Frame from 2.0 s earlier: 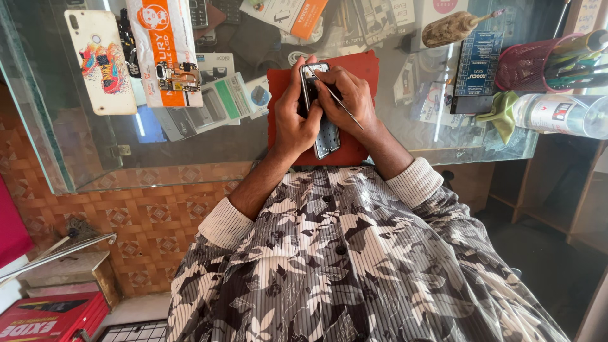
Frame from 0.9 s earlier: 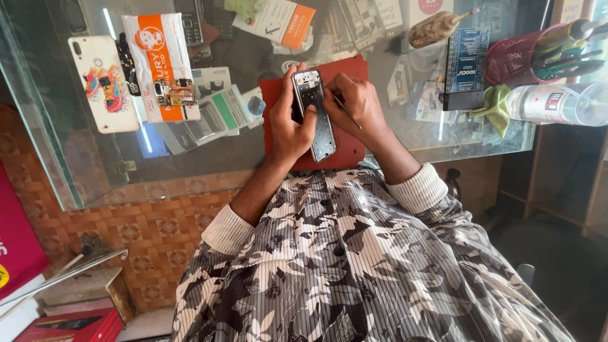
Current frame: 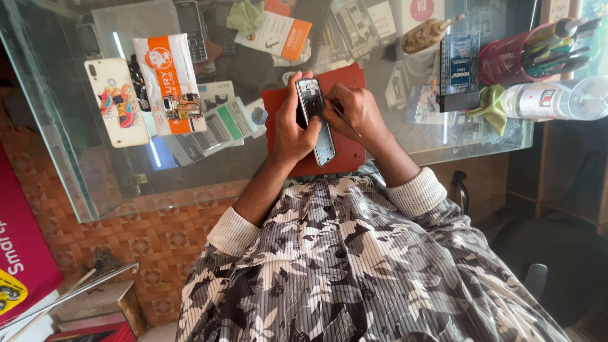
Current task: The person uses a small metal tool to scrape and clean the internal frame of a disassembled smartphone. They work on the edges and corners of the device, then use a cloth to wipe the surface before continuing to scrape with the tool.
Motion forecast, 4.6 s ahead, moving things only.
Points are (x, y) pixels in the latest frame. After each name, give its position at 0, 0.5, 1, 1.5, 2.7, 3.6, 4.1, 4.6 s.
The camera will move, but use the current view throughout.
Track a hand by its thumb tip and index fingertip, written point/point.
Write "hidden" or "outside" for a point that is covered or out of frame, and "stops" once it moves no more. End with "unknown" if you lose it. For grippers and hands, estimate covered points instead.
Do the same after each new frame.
thin metal scraping tool: (345, 119) (340, 110) (345, 117) (357, 168) (333, 110) (348, 102) (361, 152) (360, 153)
right hand: (325, 103)/(332, 99) (322, 93)/(326, 88) (324, 100)/(329, 94) (338, 162)/(344, 156) (309, 95)/(311, 86) (323, 83)/(327, 80) (337, 140)/(342, 138) (337, 139)/(343, 134)

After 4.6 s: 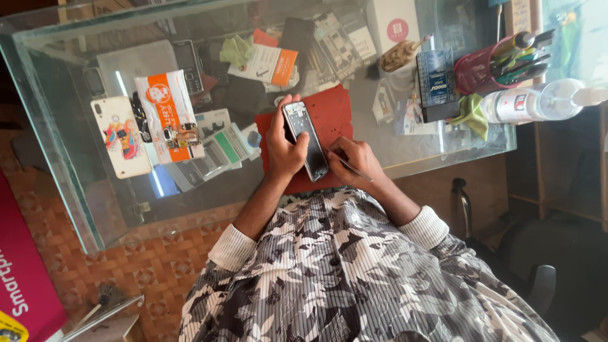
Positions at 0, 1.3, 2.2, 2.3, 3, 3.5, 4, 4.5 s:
thin metal scraping tool: (351, 167) (322, 127) (325, 126) (332, 122) (338, 134) (332, 128) (352, 182) (335, 142)
right hand: (328, 156)/(333, 151) (300, 118)/(298, 109) (304, 114)/(303, 107) (309, 109)/(309, 105) (317, 122)/(319, 118) (312, 117)/(313, 112) (331, 168)/(331, 164) (316, 127)/(319, 124)

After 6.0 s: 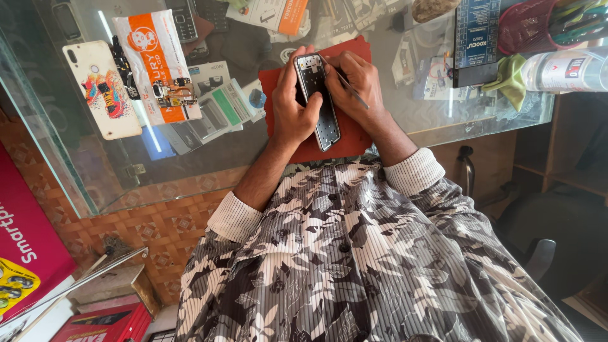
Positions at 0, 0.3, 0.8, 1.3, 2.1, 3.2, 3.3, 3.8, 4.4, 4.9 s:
thin metal scraping tool: (349, 86) (347, 89) (349, 93) (347, 89) (341, 87) (372, 103) (374, 101) (354, 97) (353, 103) (371, 146)
right hand: (330, 67)/(331, 65) (327, 67)/(333, 65) (329, 70)/(335, 69) (323, 69)/(326, 62) (314, 72)/(316, 67) (352, 80)/(355, 84) (354, 79)/(354, 81) (333, 78)/(335, 75) (330, 79)/(338, 80) (347, 133)/(354, 133)

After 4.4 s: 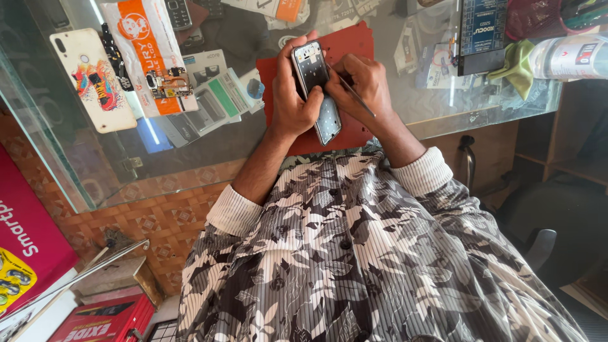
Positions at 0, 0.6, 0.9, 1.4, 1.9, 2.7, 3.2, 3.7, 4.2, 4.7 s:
thin metal scraping tool: (354, 95) (372, 140) (362, 134) (345, 83) (358, 79) (360, 78) (362, 77) (351, 78) (345, 74) (354, 46)
left hand: (313, 89)/(303, 40) (313, 85)/(303, 40) (312, 86)/(302, 43) (312, 84)/(302, 41) (312, 84)/(297, 36) (293, 46)/(298, 42) (305, 57)/(301, 47) (317, 68)/(313, 53) stops
right hand: (330, 71)/(338, 71) (348, 127)/(355, 126) (344, 118)/(347, 116) (324, 59)/(330, 55) (333, 56)/(331, 53) (348, 66)/(352, 53) (347, 71)/(336, 59) (321, 66)/(321, 63) (316, 64)/(319, 63) (338, 48)/(333, 46)

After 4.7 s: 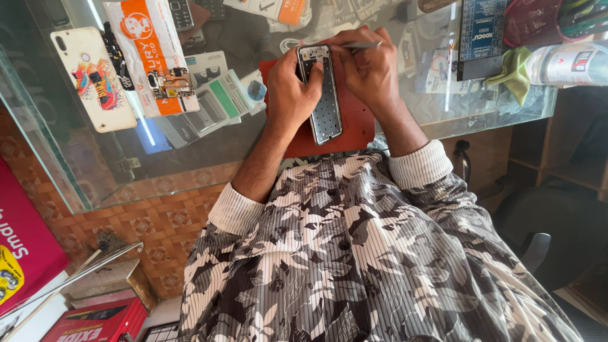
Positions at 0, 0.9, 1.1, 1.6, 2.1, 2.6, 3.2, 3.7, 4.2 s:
disassembled smartphone frame: (321, 95) (322, 92) (320, 83) (313, 89) (316, 105) stops
thin metal scraping tool: (353, 45) (366, 134) (372, 124) (383, 98) (379, 108) (379, 115) (379, 115) (372, 111) (375, 118)
left hand: (317, 63)/(313, 56) (318, 58)/(314, 58) (311, 57)/(304, 45) (320, 109)/(283, 68) (339, 130)/(300, 85) (340, 131)/(301, 91) stops
right hand: (338, 46)/(333, 45) (351, 129)/(355, 132) (354, 120)/(354, 117) (365, 91)/(365, 82) (364, 97)/(365, 89) (365, 100)/(368, 98) (363, 98)/(366, 96) (359, 97)/(362, 95) (356, 98)/(361, 98)

